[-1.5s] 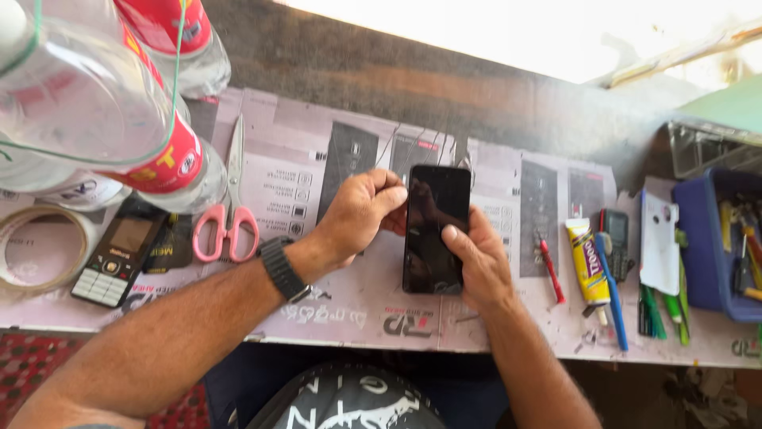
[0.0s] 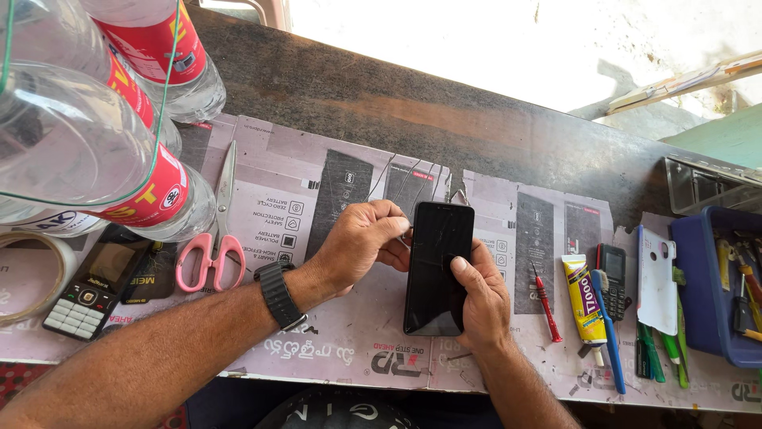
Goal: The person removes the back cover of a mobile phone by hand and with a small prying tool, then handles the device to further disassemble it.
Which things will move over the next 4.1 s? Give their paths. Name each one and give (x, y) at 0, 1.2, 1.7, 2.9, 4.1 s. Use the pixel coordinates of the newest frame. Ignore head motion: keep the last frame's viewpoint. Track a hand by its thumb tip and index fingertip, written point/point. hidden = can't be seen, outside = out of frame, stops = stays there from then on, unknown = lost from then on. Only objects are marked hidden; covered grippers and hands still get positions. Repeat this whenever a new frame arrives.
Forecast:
black smartphone: (438, 268) (445, 269) (440, 271) (440, 274) (474, 287)
small black SIM tray: (406, 240) (399, 234) hidden hidden (353, 209)
left hand: (401, 221)/(410, 234) (386, 220)/(386, 235) (355, 199)/(343, 200) (352, 196)/(348, 179) (346, 210)/(351, 196)
right hand: (457, 262)/(448, 237) (462, 261)/(453, 238) (454, 260)/(443, 234) (455, 263)/(443, 235) (493, 309)/(448, 223)

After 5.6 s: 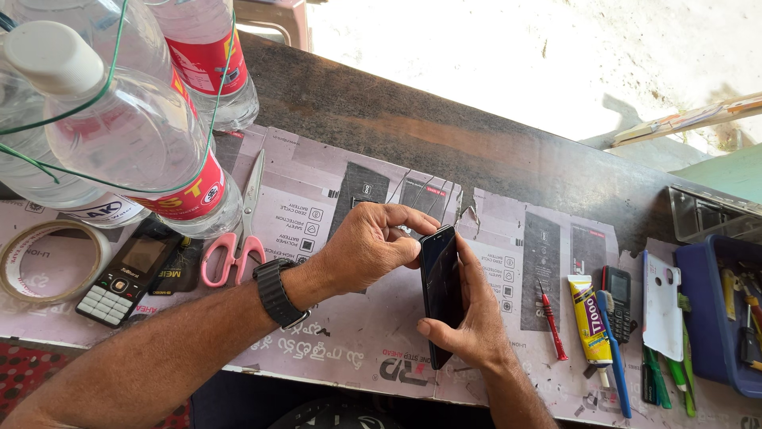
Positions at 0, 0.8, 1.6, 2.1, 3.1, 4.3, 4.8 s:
left hand: (413, 246)/(435, 237) (412, 244)/(433, 241) (410, 243)/(428, 241) (412, 241)/(432, 234) (399, 293)/(444, 262) (411, 234)/(436, 232) (401, 247)/(430, 242)
right hand: (424, 319)/(458, 240) (419, 322)/(462, 238) (417, 320)/(464, 234) (418, 321)/(464, 233) (425, 337)/(456, 247) (417, 334)/(447, 235) (416, 331)/(453, 236)

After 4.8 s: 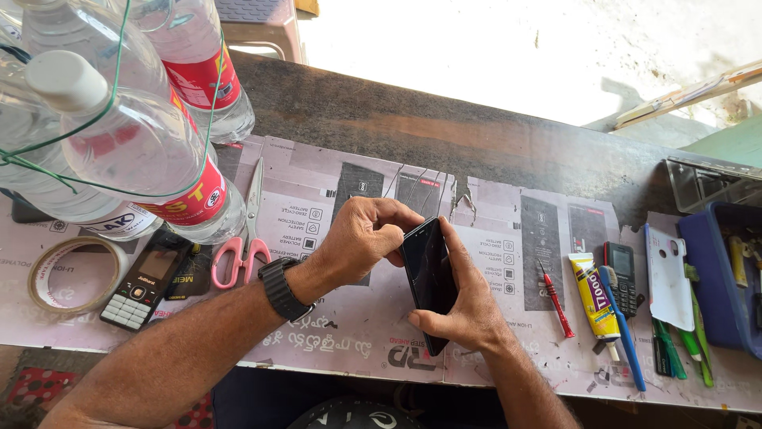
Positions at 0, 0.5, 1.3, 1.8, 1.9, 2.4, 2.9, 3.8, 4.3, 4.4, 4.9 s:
black smartphone: (430, 281) (431, 277) (436, 270) (436, 269) (436, 267) (438, 264) (440, 253) (459, 239) stops
left hand: (395, 236)/(423, 229) (400, 234)/(420, 228) (412, 256)/(430, 210) (409, 263)/(431, 209) (409, 261)/(431, 208) (417, 263)/(437, 237) (415, 279)/(430, 221) (425, 297)/(453, 247) (414, 300)/(434, 242) (416, 299)/(431, 240) (417, 300)/(450, 243)
right hand: (418, 315)/(447, 223) (417, 309)/(453, 216) (415, 296)/(460, 212) (409, 295)/(464, 214) (413, 294)/(468, 214) (424, 271)/(467, 209) (422, 255)/(467, 202) (444, 238)/(493, 198) (437, 257)/(493, 192) (436, 259)/(493, 193) (435, 277)/(491, 193)

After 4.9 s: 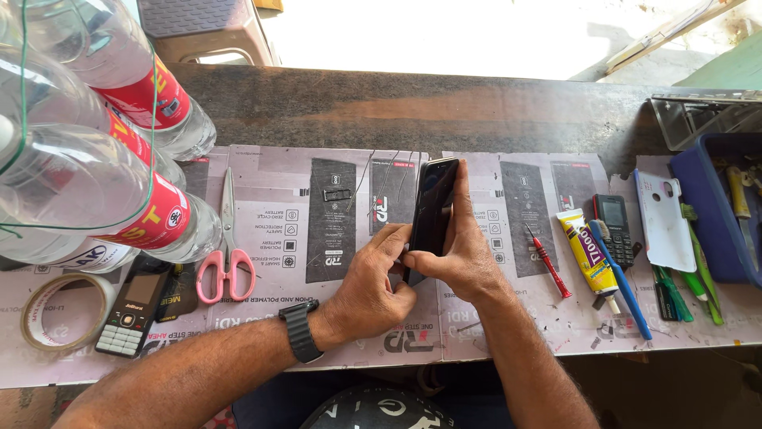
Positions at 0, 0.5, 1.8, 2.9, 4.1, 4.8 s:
black smartphone: (431, 218) (420, 225) (408, 237) (404, 236) (400, 239) (416, 237)
left hand: (400, 285)/(424, 222) (386, 246)/(414, 205) (363, 225)/(389, 170) (373, 219)/(391, 187) (365, 216)/(383, 191) (374, 233)/(396, 215)
right hand: (416, 259)/(463, 164) (406, 267)/(449, 168) (400, 279)/(437, 176) (394, 278)/(437, 180) (397, 282)/(430, 180) (425, 281)/(431, 184)

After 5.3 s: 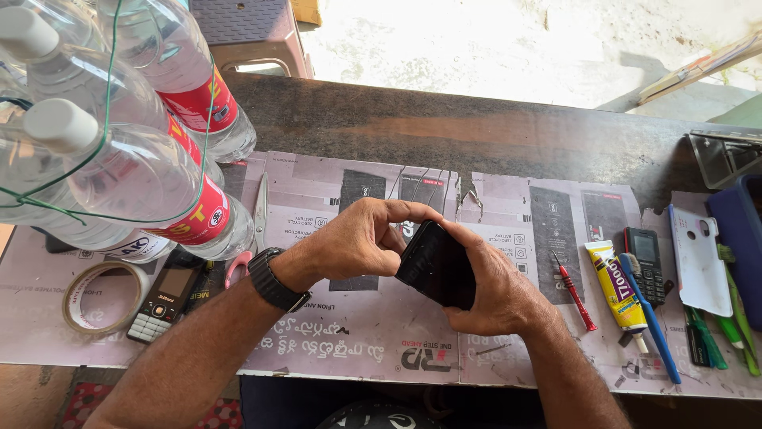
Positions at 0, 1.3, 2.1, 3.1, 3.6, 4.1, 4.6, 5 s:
black smartphone: (438, 266) (421, 285) (430, 258) (457, 218) (461, 210) (461, 208) (462, 208) (469, 207)
left hand: (405, 272)/(436, 225) (392, 252)/(411, 249) (415, 223)/(426, 197) (426, 273)/(442, 246) (418, 256)/(439, 241) (412, 254)/(436, 240) (417, 248)/(434, 233) (416, 248)/(435, 228)
right hand: (454, 311)/(452, 221) (449, 327)/(427, 240) (440, 296)/(437, 213) (451, 238)/(464, 190) (448, 222)/(478, 187) (448, 219)/(482, 187) (446, 219)/(482, 185) (448, 220)/(496, 185)

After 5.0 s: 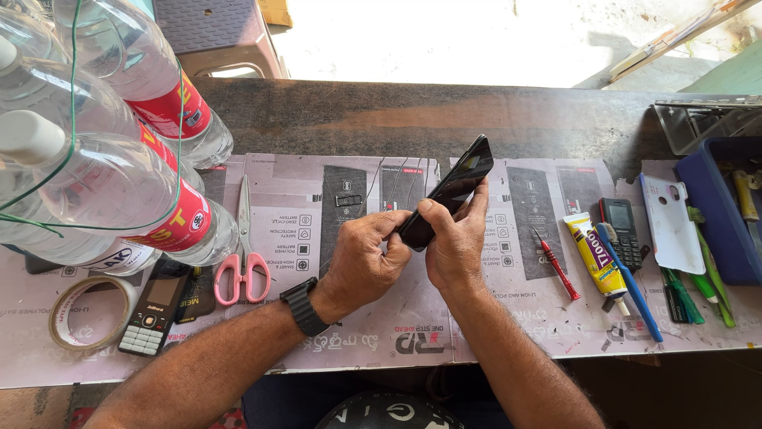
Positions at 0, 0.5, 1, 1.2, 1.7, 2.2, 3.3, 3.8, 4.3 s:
black smartphone: (446, 192) (448, 194) (450, 194) (451, 192) (452, 193) (426, 219) (416, 238) stops
left hand: (397, 236)/(414, 215) (403, 236)/(418, 213) (409, 233)/(423, 212) (408, 240)/(423, 213) (408, 247)/(424, 213) (403, 227)/(415, 183) (419, 237)/(413, 167) (417, 244)/(414, 170) (398, 234)/(413, 170)
right hand: (427, 206)/(473, 169) (433, 203)/(462, 170) (439, 201)/(458, 180) (442, 200)/(457, 180) (445, 197)/(452, 188) (430, 241)/(438, 183) (418, 272)/(423, 190) (425, 275)/(424, 190) (427, 276)/(424, 194)

